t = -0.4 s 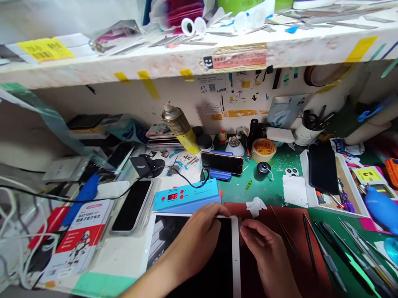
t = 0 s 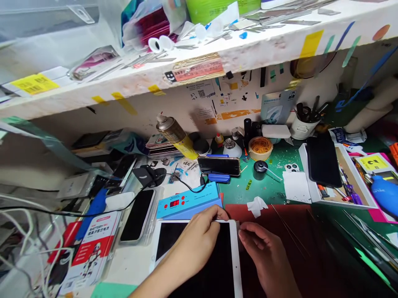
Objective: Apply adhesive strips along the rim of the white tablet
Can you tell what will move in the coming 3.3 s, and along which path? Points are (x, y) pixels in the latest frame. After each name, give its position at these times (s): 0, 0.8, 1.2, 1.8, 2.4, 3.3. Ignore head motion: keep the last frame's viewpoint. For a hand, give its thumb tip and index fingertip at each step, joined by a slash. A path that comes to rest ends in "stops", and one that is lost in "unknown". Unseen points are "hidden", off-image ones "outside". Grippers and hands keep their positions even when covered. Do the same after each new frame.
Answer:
small translucent grey adhesive strip: (239, 234) (239, 240) (238, 240) (239, 239) (240, 239) (237, 243)
left hand: (219, 224)/(226, 224) (224, 222)/(225, 226) (225, 220)/(226, 225) (227, 218)/(227, 224) (227, 220)/(228, 224) (224, 226)/(224, 229)
right hand: (238, 229)/(234, 232) (240, 229)/(231, 238) (238, 231)/(231, 237) (239, 228)/(231, 237) (240, 228)/(231, 235) (237, 238)/(229, 240)

